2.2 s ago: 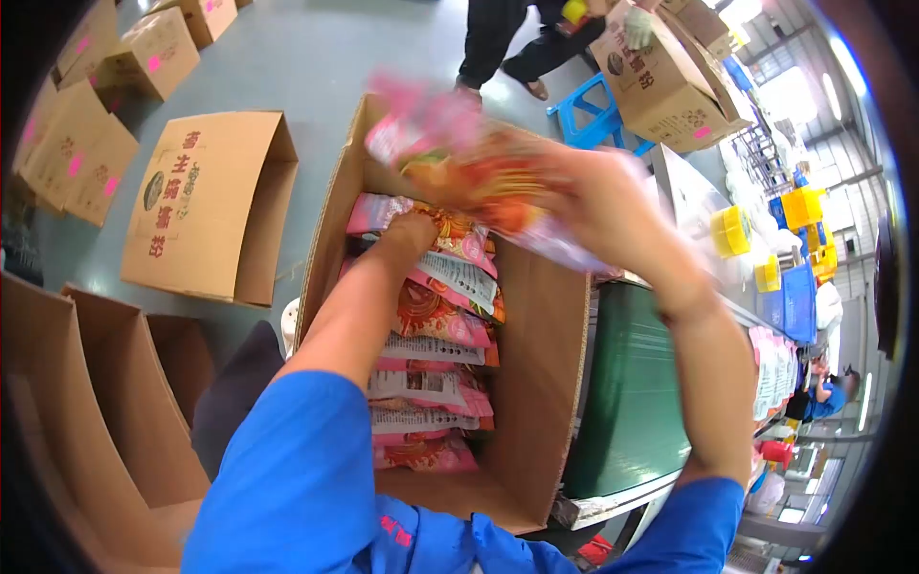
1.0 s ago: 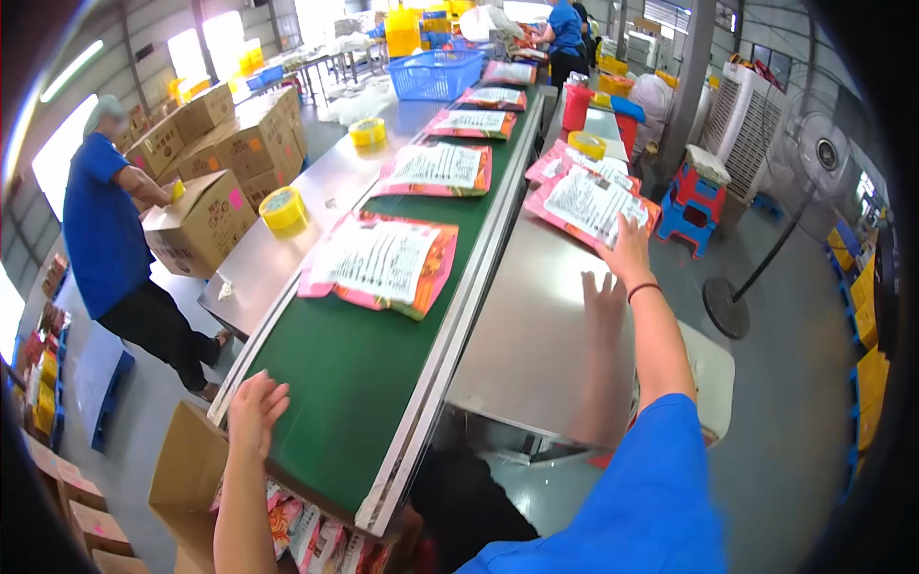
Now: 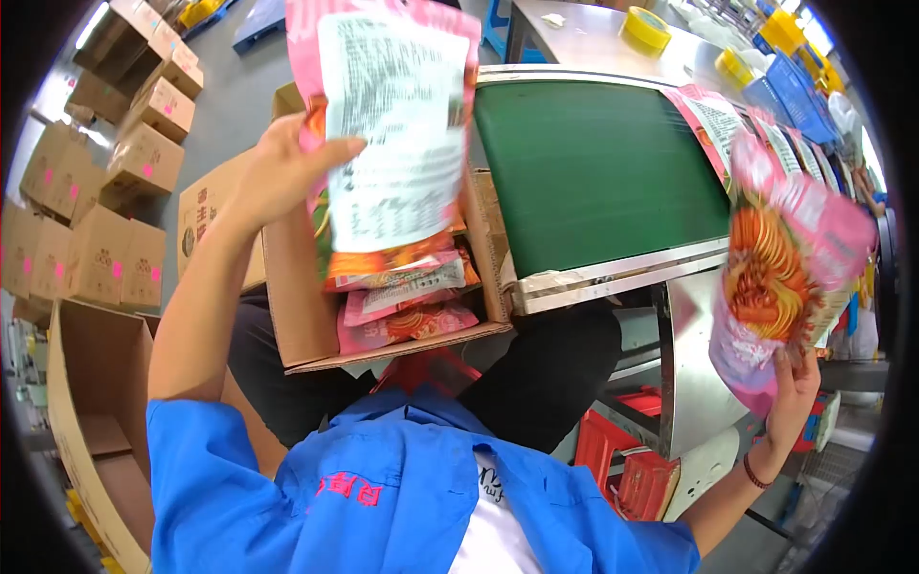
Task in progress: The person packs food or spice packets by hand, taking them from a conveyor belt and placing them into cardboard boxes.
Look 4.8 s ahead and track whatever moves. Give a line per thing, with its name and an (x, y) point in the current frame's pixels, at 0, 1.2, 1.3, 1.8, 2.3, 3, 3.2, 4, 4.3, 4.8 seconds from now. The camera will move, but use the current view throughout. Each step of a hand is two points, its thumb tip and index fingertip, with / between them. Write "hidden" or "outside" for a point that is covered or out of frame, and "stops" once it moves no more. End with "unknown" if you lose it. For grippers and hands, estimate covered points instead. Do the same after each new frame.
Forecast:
pink noodle packet: (783, 273) hidden hidden hidden (610, 233) hidden hidden hidden hidden hidden
pink noodle packet: (711, 132) (664, 159) (657, 158) (668, 164) (593, 61) (451, 258) (468, 249) (457, 241) stops
pink noodle packet: hidden (831, 304) (830, 302) (832, 306) (827, 300) (466, 200) (489, 184) (454, 162) (454, 162) hidden
pink noodle packet: (775, 143) (775, 143) (775, 143) (775, 143) (775, 143) (775, 143) (775, 143) (564, 155) (441, 69) (442, 185)
pink noodle packet: (853, 212) (853, 212) (853, 212) (853, 212) (853, 212) (853, 212) (853, 212) (724, 140) (710, 27) (459, 140)
left hand: (364, 143)/(369, 138) (645, 136)/(632, 160) (651, 132)/(636, 153) (678, 136)/(653, 143) (593, 66)/(558, 37) (458, 265)/(457, 259) (469, 283)/(458, 276) (545, 127)/(572, 139) (439, 42)/(455, 54) (464, 195)/(444, 170)
right hand: (783, 352)/(794, 322) (807, 352)/(813, 352) (810, 346)/(813, 345) (811, 352)/(810, 349) (825, 319)/(830, 302) (484, 220)/(473, 206) (516, 228)/(500, 207) (746, 148)/(734, 101) (740, 57)/(722, 21) (473, 164)/(464, 160)

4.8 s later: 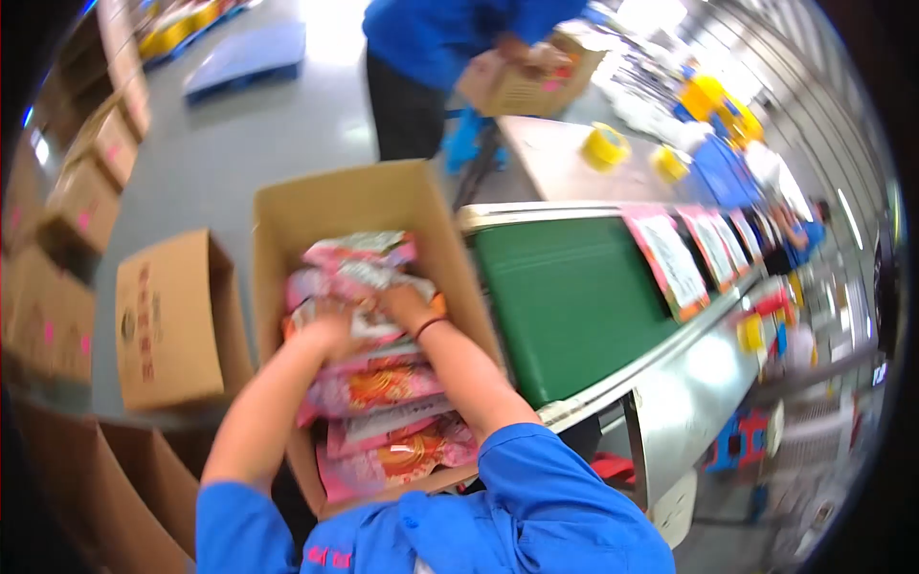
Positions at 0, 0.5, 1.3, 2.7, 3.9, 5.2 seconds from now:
pink noodle packet: (665, 261) (647, 266) (558, 202) (363, 285) hidden hidden
pink noodle packet: (711, 247) (711, 247) (671, 256) (361, 253) hidden hidden
pink noodle packet: hidden (722, 253) (722, 253) (722, 253) (341, 309) (352, 313)
pink noodle packet: hidden (753, 249) (753, 249) (753, 249) (753, 249) (639, 274)
left hand: (371, 339)/(354, 309) (458, 306)/(447, 299) (562, 223)/(548, 201) (333, 277)/(338, 256) (231, 350)/(221, 338) (248, 367)/(240, 355)
right hand: (381, 298)/(374, 292) (666, 273)/(684, 257) (666, 277)/(676, 240) (615, 241)/(645, 209) (391, 371)/(359, 341) (619, 303)/(641, 266)

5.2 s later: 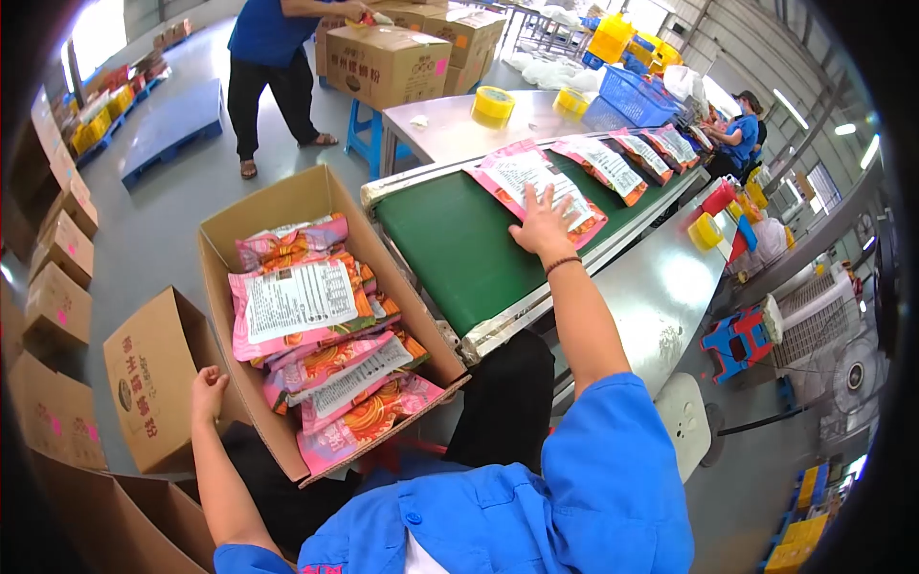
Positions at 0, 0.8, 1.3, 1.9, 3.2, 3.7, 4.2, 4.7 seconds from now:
pink noodle packet: (538, 194) (662, 266) (703, 263) (703, 263) (703, 263) hidden hidden hidden
pink noodle packet: (600, 168) (600, 168) (571, 192) (654, 221) (671, 305) stops
pink noodle packet: (642, 155) (642, 155) (642, 155) (642, 155) (696, 169) (682, 250) stops
pink noodle packet: (669, 146) (669, 146) (669, 146) (669, 146) (669, 146) (669, 146) (561, 175) (589, 273)
left hand: (225, 377)/(218, 370) (232, 381)/(228, 372) (245, 391)/(242, 377) (253, 378)/(251, 366) (246, 385)/(242, 372) (241, 383)/(241, 375) (247, 389)/(244, 374) (248, 388)/(247, 379)
right hand: (521, 221)/(530, 183) (656, 295)/(664, 275) (541, 220)/(543, 176) (656, 278)/(671, 243) (698, 219)/(710, 197) (613, 229)/(629, 207) (592, 196)/(587, 183) (634, 318)/(635, 297)

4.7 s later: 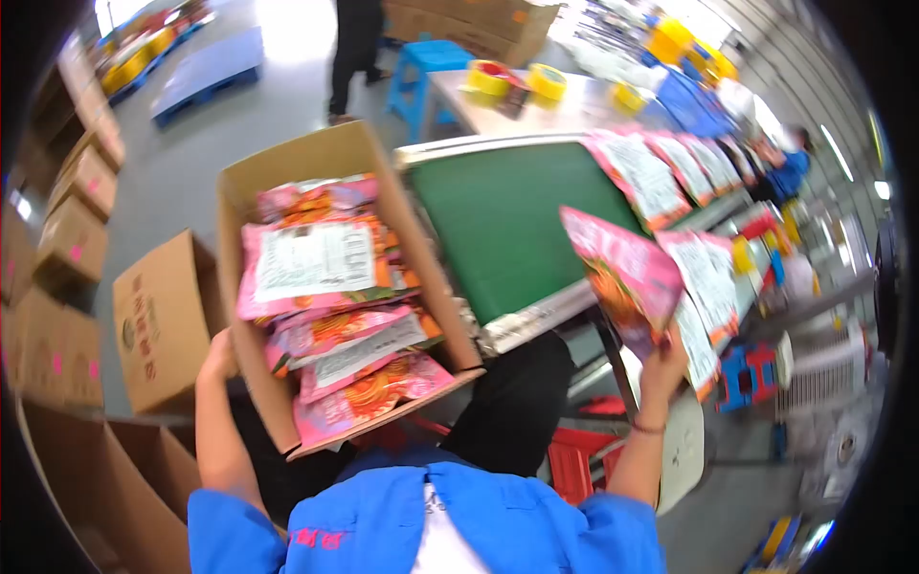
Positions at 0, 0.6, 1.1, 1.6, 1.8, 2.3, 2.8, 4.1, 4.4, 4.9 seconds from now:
open cardboard box: (342, 287) (342, 293) (341, 286) (336, 288) (460, 20) stops
open cardboard box: (165, 323) (165, 323) (165, 323) (165, 323) (165, 323) (165, 323) (187, 310) (256, 221) (241, 248) (338, 274)
pink noodle packet: (625, 280) (649, 336) (667, 304) stops
pink noodle packet: (636, 175) (636, 175) (636, 175) (656, 152) (736, 206) hidden hidden (703, 269) stops
pink noodle packet: (679, 166) (679, 166) (679, 166) (679, 166) (679, 166) (679, 166) (558, 192) (553, 200) (523, 188) (479, 181)
left hand: (250, 346)/(251, 336) (250, 345)/(251, 336) (253, 353)/(251, 338) (242, 351)/(243, 337) (250, 354)/(244, 338) (207, 357)/(201, 336) (245, 360)/(246, 346) (122, 301)/(122, 310) (101, 339)/(102, 339) (344, 417)/(334, 398)
right hand: (663, 338)/(668, 316) (631, 389)/(662, 364) (610, 267)/(648, 236) (663, 205)/(667, 205) (733, 255)/(752, 243) (614, 235)/(626, 202) (532, 230)/(533, 182) (624, 257)/(652, 221) (516, 233)/(531, 176) (516, 226)/(522, 176)

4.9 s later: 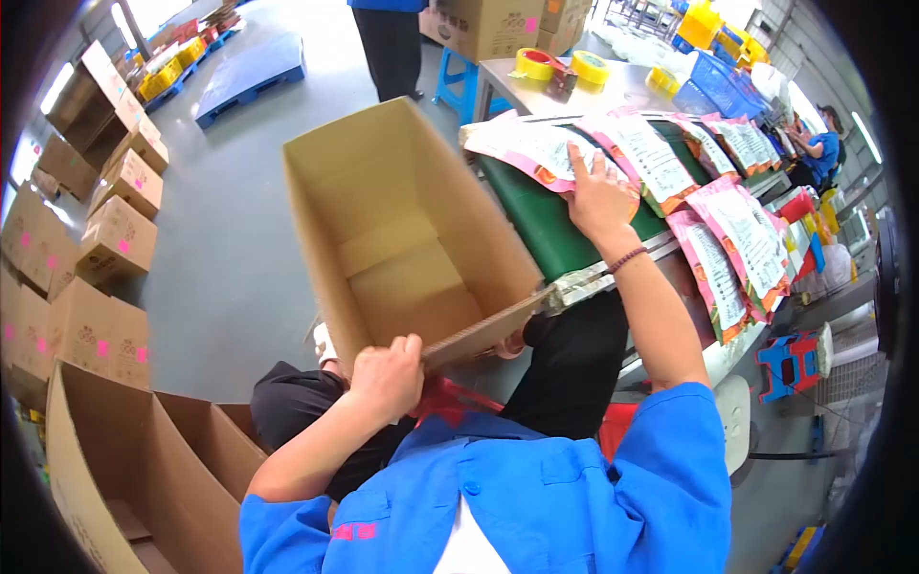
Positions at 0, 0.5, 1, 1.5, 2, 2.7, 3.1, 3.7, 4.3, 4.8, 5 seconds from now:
pink noodle packet: (744, 237) (744, 237) (744, 237) (744, 237) (744, 237) (744, 237) (744, 237) (744, 237) (744, 237) (744, 218) (727, 203)
pink noodle packet: (538, 151) (608, 118) (448, 209) (419, 302) (419, 353) (432, 347) (432, 347) hidden hidden hidden hidden
pink noodle packet: (642, 158) (642, 158) (642, 158) (491, 162) (428, 329) (435, 324) stops
pink noodle packet: (704, 148) (704, 148) (704, 148) (704, 148) (704, 148) (536, 175) (422, 166) (405, 305) (421, 306) stops
pink noodle packet: (735, 143) (735, 143) (735, 143) (735, 143) (735, 143) (640, 145) (603, 91) (420, 275) stops
pink noodle packet: hidden hidden hidden hidden hidden (695, 150) (695, 150) (695, 150) (695, 150) (591, 172) (583, 170)
left hand: (416, 367)/(408, 348) (429, 404)/(428, 382) (422, 251)/(417, 228) (404, 313)/(407, 305) (429, 373)/(428, 360) (520, 162)/(517, 179) (426, 183)/(424, 175) (419, 312)/(422, 296) (469, 184)/(468, 197) (609, 157)/(586, 151) (602, 154)/(588, 149)
right hand: (574, 191)/(577, 144) (634, 151)/(638, 116) (556, 184)/(570, 141) (490, 148)/(474, 134) (436, 346)/(425, 328) (634, 171)/(647, 130) (601, 79)/(598, 66) (427, 280)/(419, 266) (660, 177)/(668, 135) (755, 258)/(758, 229) (749, 226)/(752, 219)

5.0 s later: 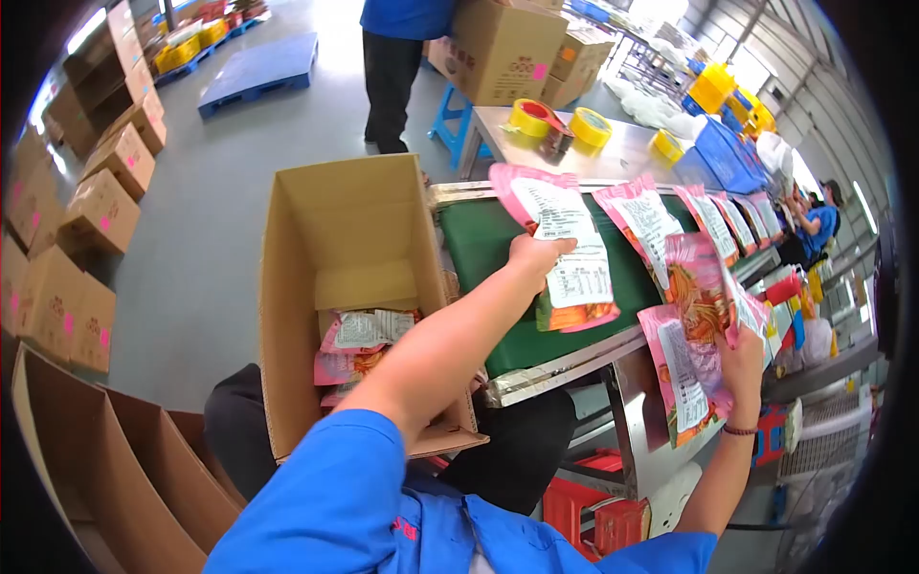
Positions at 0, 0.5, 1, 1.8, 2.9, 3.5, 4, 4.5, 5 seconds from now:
pink noodle packet: (678, 373) (678, 373) (678, 373) (678, 373) (678, 373) (678, 373) (666, 345) (553, 289) (374, 389)
pink noodle packet: (704, 309) (376, 179) (371, 293) (353, 298) hidden hidden hidden hidden hidden
pink noodle packet: (557, 244) (346, 232) (351, 336) (343, 324) hidden hidden hidden hidden hidden
pink noodle packet: (643, 230) (643, 230) (643, 230) (482, 274) (364, 290) hidden hidden hidden hidden
pink noodle packet: (708, 222) (708, 222) (708, 222) (635, 234) (372, 228) (362, 247) (355, 260) stops
pink noodle packet: (735, 221) (735, 221) (735, 221) (735, 221) (735, 221) (735, 221) (534, 254) (344, 334) hidden
left hand: (573, 244)/(559, 234) (327, 244)/(332, 234) (362, 345)/(362, 328) (471, 272)/(475, 269) (365, 279)/(361, 272) (376, 218)/(379, 221) (537, 252)/(532, 243) (324, 350)/(328, 345) (365, 433)/(373, 432)
right hand: (722, 339)/(728, 330) (410, 184)/(418, 189) (367, 309)/(373, 291) (625, 266)/(641, 215) (381, 213)/(364, 200) (597, 232)/(613, 196) (664, 369)/(679, 336) (565, 313)/(569, 277) (358, 415)/(351, 388)

